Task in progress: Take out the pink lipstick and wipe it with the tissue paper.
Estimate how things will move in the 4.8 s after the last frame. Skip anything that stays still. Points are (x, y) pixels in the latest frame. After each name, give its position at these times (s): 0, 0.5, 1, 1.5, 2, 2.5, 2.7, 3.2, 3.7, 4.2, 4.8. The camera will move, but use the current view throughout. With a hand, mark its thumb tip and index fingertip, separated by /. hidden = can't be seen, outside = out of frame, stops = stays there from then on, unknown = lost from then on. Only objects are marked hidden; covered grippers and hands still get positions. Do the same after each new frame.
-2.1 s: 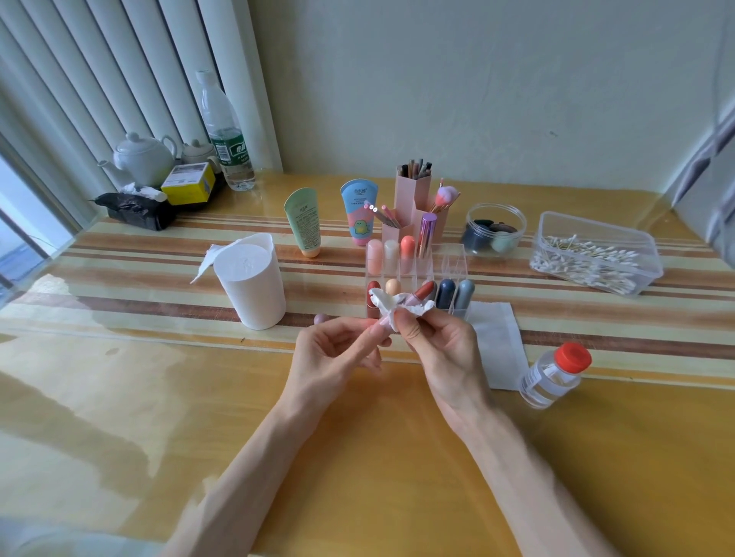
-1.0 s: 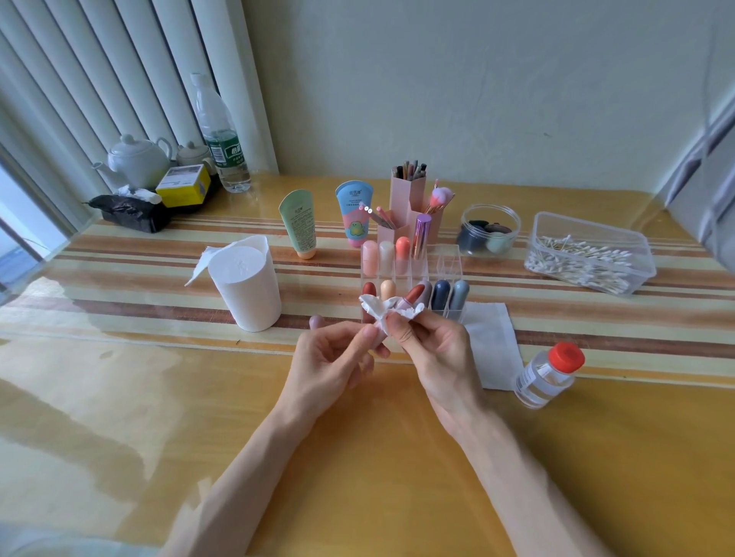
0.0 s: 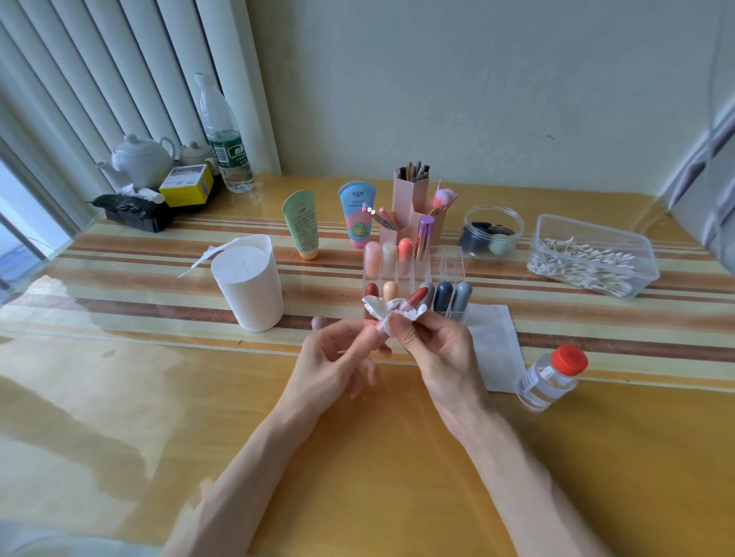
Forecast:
pink lipstick with red tip: (396, 317) (388, 320) (391, 320) (391, 318) (349, 310) (338, 301) (342, 304) stops
pink lipstick cap: (318, 323) (318, 323) (318, 323) (318, 323) (318, 323) (318, 323) (318, 323) (318, 323) (323, 325) (345, 324) (345, 331)
crumpled white tissue: (393, 310) (391, 306) (397, 307) (393, 307) (402, 310) (393, 332) (390, 333) (386, 336) (381, 333) (387, 331) (381, 354)
left hand: (376, 329)/(387, 344) (390, 349)/(373, 345) (385, 348)/(378, 341) (384, 342)/(383, 345) (363, 324)/(356, 325) (348, 309)/(340, 303) (350, 315)/(343, 308) (353, 324)/(341, 309) (327, 329)/(322, 316) (341, 327)/(352, 328) (342, 329)/(355, 335)
right hand: (397, 316)/(383, 323) (396, 314)/(382, 320) (401, 312)/(388, 304) (399, 313)/(385, 316) (406, 309)/(400, 317) (395, 328)/(401, 346) (390, 329)/(400, 349) (386, 329)/(391, 345) (384, 334)/(388, 343) (390, 334)/(384, 319) (370, 337)/(363, 326)

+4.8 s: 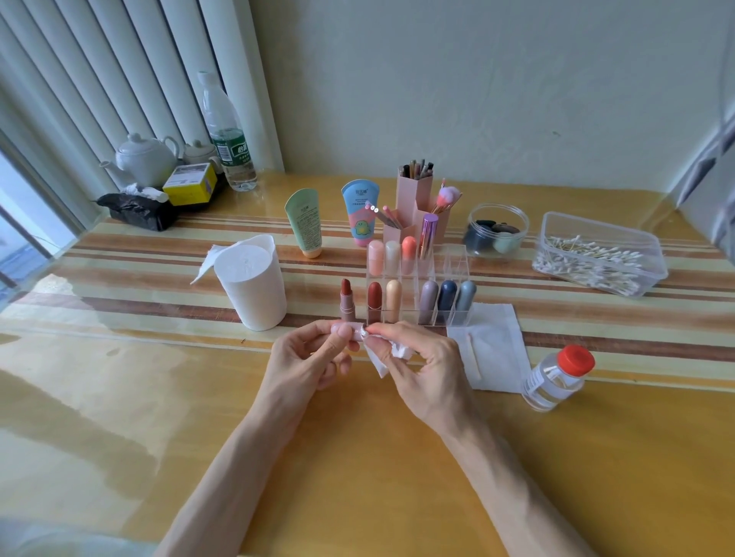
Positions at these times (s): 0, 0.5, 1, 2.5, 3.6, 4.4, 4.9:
pink lipstick cap: (348, 331) (349, 330) (365, 324) (356, 331) stops
left hand: (345, 328)/(359, 334) (350, 331)/(358, 333) (351, 318)/(357, 314) (360, 338)/(363, 318) (357, 335)/(362, 326) (363, 338)/(360, 335) (359, 332)/(361, 327)
right hand: (373, 336)/(367, 326) (369, 342)/(361, 328) (385, 326)/(367, 324) (377, 339)/(360, 330) stops

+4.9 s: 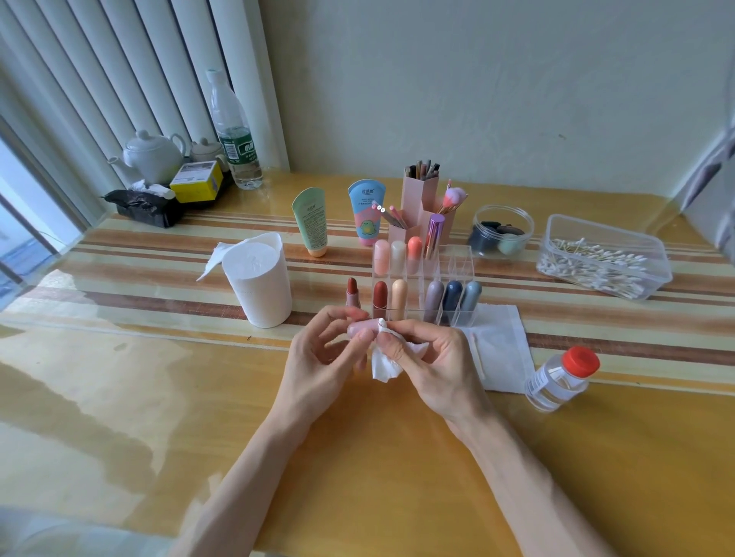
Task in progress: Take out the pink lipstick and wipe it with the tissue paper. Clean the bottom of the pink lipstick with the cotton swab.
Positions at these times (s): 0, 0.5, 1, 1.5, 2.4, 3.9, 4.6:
pink lipstick with red tip: (353, 299) (353, 299) (353, 299) (353, 299) (353, 299) (368, 293) (387, 306)
pink lipstick cap: (364, 327) (364, 331) (366, 334) (342, 324) (321, 327) hidden (326, 320)
crumpled white tissue: (388, 357) (387, 359) (405, 346) (388, 368) (390, 374) stops
cotton swab: (479, 356) (479, 356) (479, 356) (479, 356) hidden (410, 314) (411, 323)
left hand: (365, 330)/(366, 326) (358, 325)/(369, 332) (368, 344)/(361, 332) (352, 327)/(346, 317) (326, 332)/(317, 325) (370, 322)/(369, 307) (392, 336)/(389, 316)
right hand: (383, 334)/(372, 326) (380, 337)/(372, 325) (394, 330)/(383, 333) (381, 348)/(377, 344) (475, 344)/(481, 347) (408, 320)/(405, 317) (403, 326)/(395, 317)

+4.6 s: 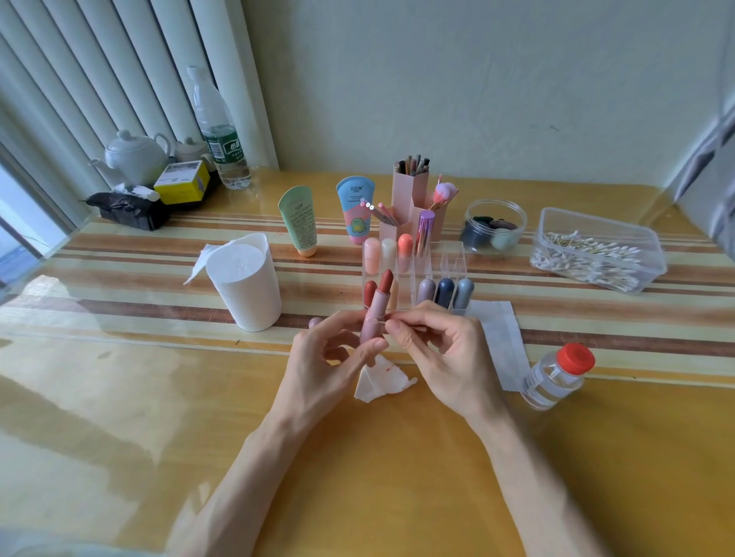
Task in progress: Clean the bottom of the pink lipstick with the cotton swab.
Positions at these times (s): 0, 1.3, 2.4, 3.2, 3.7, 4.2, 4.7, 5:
left hand: (383, 338)/(380, 317) (377, 333)/(383, 321) (372, 329)/(370, 313) (370, 330)/(377, 311) (375, 334)/(382, 325) (382, 336)/(382, 320) (381, 334)/(382, 311) (388, 338)/(384, 318)

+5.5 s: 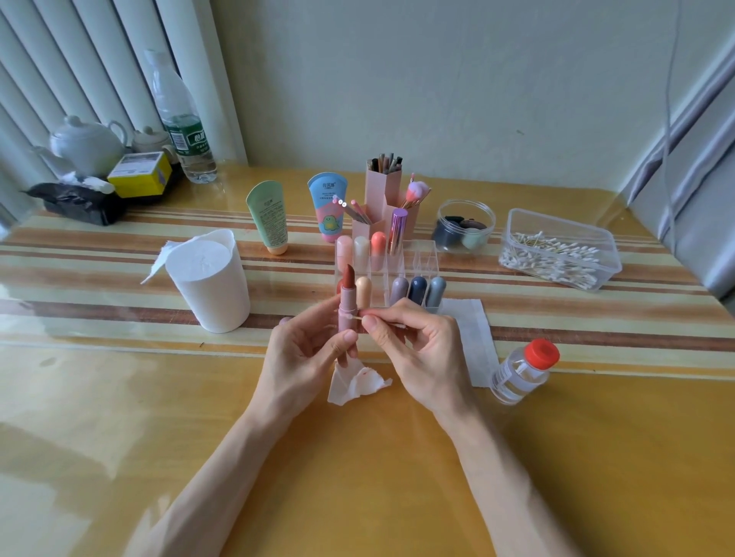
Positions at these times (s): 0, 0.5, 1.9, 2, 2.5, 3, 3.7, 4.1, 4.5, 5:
left hand: (353, 331)/(355, 308) (354, 332)/(358, 325) (348, 332)/(353, 311) (347, 331)/(356, 313) (348, 333)/(341, 327) (350, 328)/(352, 318) (346, 328)/(335, 314) (344, 325)/(339, 314) (344, 324)/(345, 313) (342, 323)/(338, 310)
right hand: (370, 319)/(363, 310) (378, 317)/(372, 311) (375, 318)/(372, 318) (375, 318)/(372, 319) (374, 318)/(371, 319) (371, 321)/(367, 317) (369, 320)/(365, 316) (373, 317)/(370, 308) (372, 316)/(371, 308) (383, 310)/(380, 304)

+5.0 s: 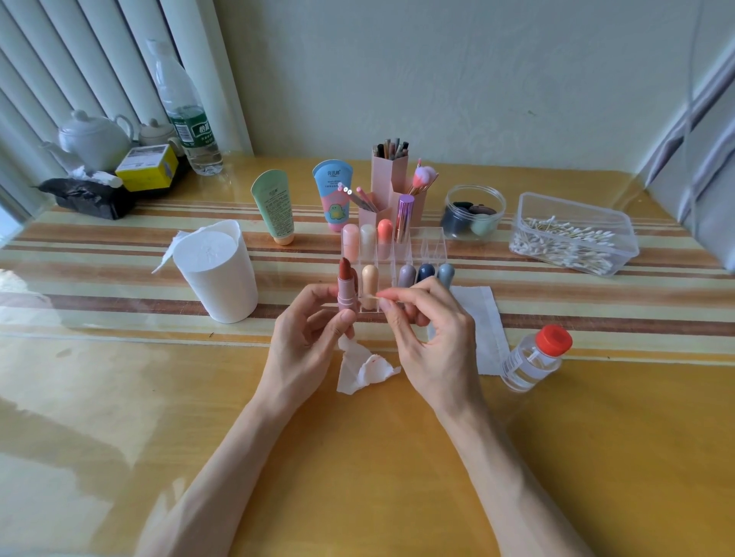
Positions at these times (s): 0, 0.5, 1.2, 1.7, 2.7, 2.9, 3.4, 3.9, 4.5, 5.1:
pink lipstick with red tip: (346, 288) (316, 280) stops
pink lipstick cap: hidden hidden (297, 314) (311, 300) (327, 307) (324, 305) (334, 312) (329, 307) (333, 312) (321, 303)
cotton swab: (388, 299) (404, 291) (401, 293) (387, 294) (367, 318) (364, 320) (374, 310) (374, 314) (371, 317) (366, 320)
left hand: (349, 311)/(345, 298) (324, 292)/(318, 279) (335, 316)/(310, 282) (318, 297)/(319, 299) (326, 304)/(336, 307) (324, 305)/(330, 302) (335, 313)/(340, 310) (326, 307)/(337, 305) (333, 311)/(339, 314) (322, 301)/(328, 300)
right hand: (390, 297)/(387, 291) (403, 291)/(398, 284) (399, 295)/(396, 289) (398, 302)/(386, 286) (371, 318)/(368, 311) (368, 319)/(364, 315) (377, 307)/(375, 309) (370, 314)/(368, 320) (372, 311)/(370, 314) (365, 316)/(364, 322)

